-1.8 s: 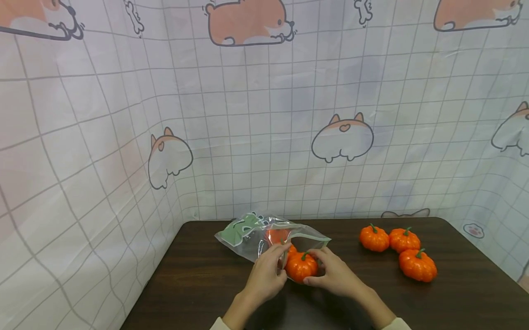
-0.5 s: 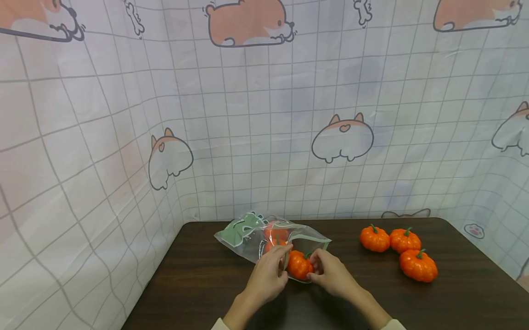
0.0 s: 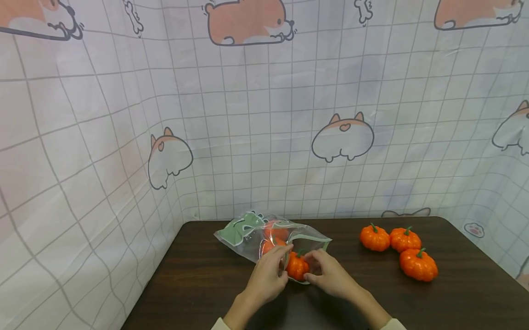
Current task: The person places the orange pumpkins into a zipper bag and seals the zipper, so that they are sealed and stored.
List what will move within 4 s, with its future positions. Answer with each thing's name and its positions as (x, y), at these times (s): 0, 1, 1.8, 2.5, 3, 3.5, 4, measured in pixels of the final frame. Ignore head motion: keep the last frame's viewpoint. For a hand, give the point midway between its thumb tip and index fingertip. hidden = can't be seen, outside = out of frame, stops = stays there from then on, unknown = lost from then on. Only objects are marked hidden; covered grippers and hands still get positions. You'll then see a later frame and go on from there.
right hand: (301, 264) (294, 270) (312, 252) (337, 235) (370, 223) (398, 225) (421, 238)

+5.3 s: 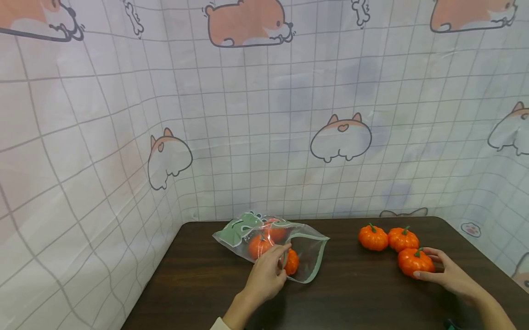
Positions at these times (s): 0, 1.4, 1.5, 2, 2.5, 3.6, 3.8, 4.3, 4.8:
small orange pumpkin: (416, 263) (413, 258) (412, 255) (399, 236) (378, 229) (346, 239) (342, 242) (335, 248) (329, 253)
right hand: (413, 254) (410, 249) (409, 246) (396, 230) (377, 223) (346, 233) (342, 236) (333, 242) (327, 246)

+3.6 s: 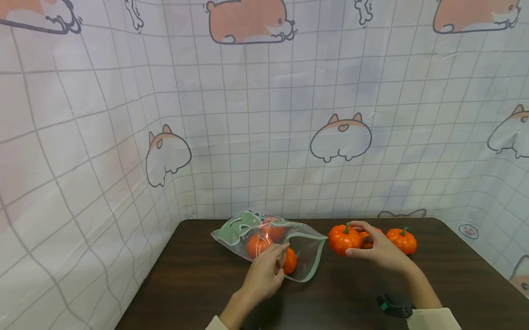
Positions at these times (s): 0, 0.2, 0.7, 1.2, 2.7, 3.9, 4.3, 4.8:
small orange pumpkin: (345, 240) (341, 243) (332, 249) (326, 253) (310, 265) (299, 270) (298, 270) (295, 269)
right hand: (345, 233) (340, 236) (331, 242) (325, 246) (308, 259) (303, 263) stops

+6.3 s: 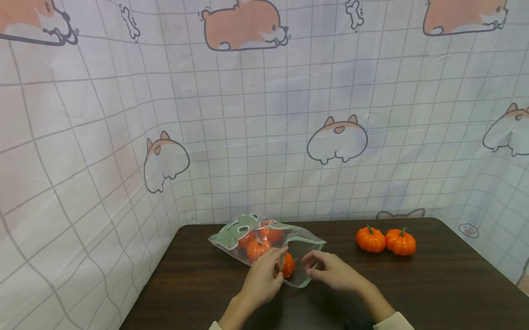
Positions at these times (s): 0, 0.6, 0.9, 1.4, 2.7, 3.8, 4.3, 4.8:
small orange pumpkin: (370, 239) (370, 239) (370, 239) (370, 239) (369, 238) (365, 244) (364, 248) (363, 250)
right hand: (302, 262) (319, 246) (331, 237) (355, 229) (365, 230) (362, 238) (361, 242) (359, 243)

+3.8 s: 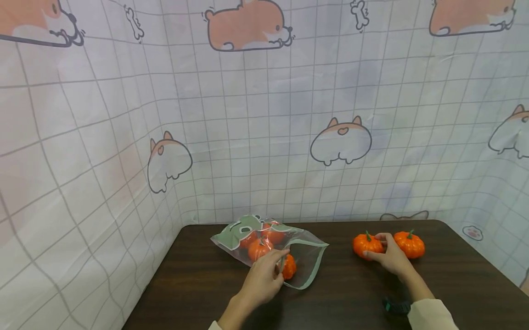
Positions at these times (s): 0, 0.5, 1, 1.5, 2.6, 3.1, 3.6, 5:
small orange pumpkin: (368, 246) (367, 250) (367, 252) (356, 244) (325, 260) (316, 266) (313, 264) (310, 262)
right hand: (365, 240) (364, 244) (363, 245) (354, 238) (325, 252) (316, 258) (312, 257) (310, 257)

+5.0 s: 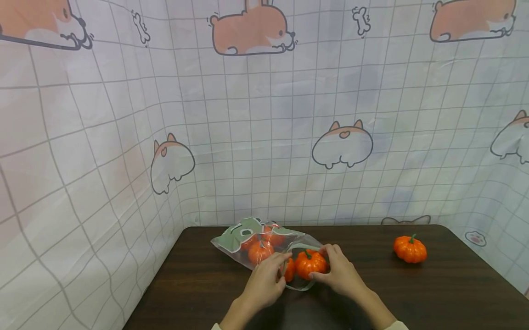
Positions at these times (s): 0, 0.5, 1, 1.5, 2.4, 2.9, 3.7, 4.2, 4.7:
small orange pumpkin: (311, 265) (311, 264) (308, 261) (303, 256) (296, 250) stops
right hand: (311, 260) (317, 263) (314, 265) (309, 264) (300, 260) (310, 259) (367, 227) (392, 230) (410, 237)

